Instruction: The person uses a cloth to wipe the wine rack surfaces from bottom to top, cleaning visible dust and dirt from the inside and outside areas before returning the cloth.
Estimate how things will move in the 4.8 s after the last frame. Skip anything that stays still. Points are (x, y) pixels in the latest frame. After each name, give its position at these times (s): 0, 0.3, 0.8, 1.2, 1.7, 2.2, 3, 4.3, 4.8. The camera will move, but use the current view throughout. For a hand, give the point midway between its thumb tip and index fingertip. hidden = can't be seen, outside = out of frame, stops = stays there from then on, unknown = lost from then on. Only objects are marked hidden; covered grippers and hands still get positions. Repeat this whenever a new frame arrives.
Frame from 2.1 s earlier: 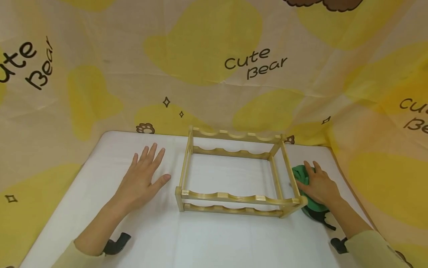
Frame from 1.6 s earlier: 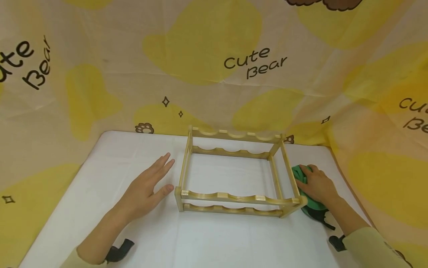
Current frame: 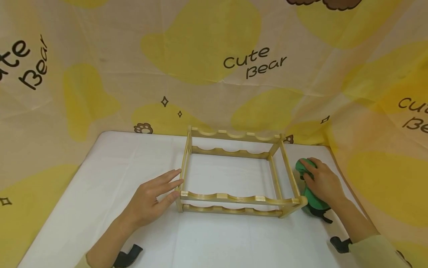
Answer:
green cleaning cloth with black trim: (312, 188) (316, 186) (322, 186) (323, 188) (325, 193) (325, 204) (316, 222) (296, 229) (291, 229)
right hand: (301, 168) (306, 166) (312, 166) (315, 167) (317, 174) (316, 188) (302, 214) (273, 235) (270, 228)

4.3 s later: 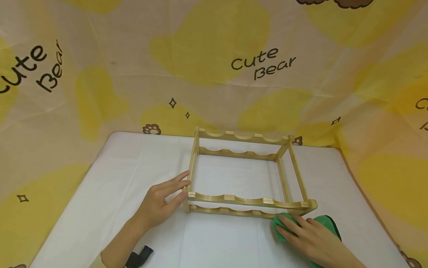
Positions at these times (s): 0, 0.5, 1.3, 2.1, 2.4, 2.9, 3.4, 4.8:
green cleaning cloth with black trim: (304, 233) (299, 233) (282, 231) (254, 226) (245, 226) (232, 226) (219, 225) (250, 230)
right hand: (280, 238) (278, 231) (262, 230) (233, 226) (224, 223) (207, 225) (195, 225) (225, 225)

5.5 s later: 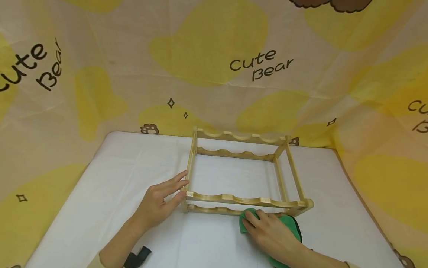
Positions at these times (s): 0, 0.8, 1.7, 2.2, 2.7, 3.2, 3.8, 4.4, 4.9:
green cleaning cloth with black trim: (270, 231) (299, 235) (312, 237) (319, 232) (328, 229) (321, 225) (301, 220) (289, 219) (260, 216)
right hand: (246, 224) (273, 230) (287, 236) (299, 232) (307, 229) (298, 225) (279, 221) (265, 219) (236, 217)

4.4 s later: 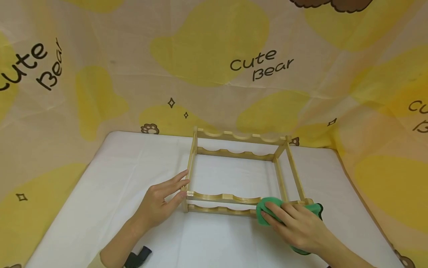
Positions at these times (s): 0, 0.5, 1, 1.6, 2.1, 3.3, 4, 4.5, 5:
green cleaning cloth with black trim: (289, 219) (260, 216) (238, 213) (219, 212) (232, 213) (275, 217) (299, 223) (323, 227) (317, 220)
right hand: (265, 219) (236, 217) (212, 214) (192, 212) (203, 212) (253, 218) (277, 221) (299, 222) (301, 208)

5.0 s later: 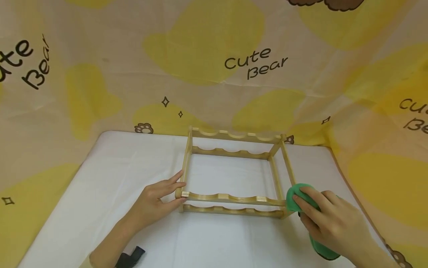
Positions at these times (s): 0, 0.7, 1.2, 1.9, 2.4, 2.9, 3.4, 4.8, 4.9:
green cleaning cloth with black trim: (312, 218) (303, 172) (289, 149) (248, 143) (229, 154) (222, 164) (221, 168) (231, 168) (231, 168)
left hand: (182, 195) (183, 197) (183, 201) (182, 203) stops
right hand: (296, 206) (286, 160) (271, 136) (228, 132) (207, 152) (203, 164) (201, 166) (215, 164) (216, 164)

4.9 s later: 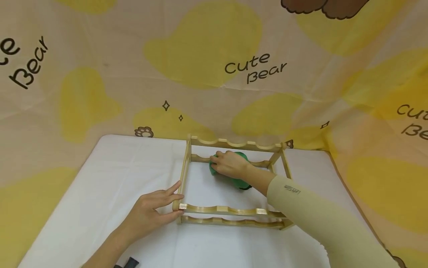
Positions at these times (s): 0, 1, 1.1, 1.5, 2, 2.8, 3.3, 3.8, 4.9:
green cleaning cloth with black trim: (231, 170) (234, 167) (231, 166) (223, 167) (219, 167) (234, 167) (228, 167) (218, 159) (238, 155)
right hand: (217, 166) (219, 164) (216, 163) (208, 166) (203, 166) (221, 167) (211, 164) (199, 152) (223, 150)

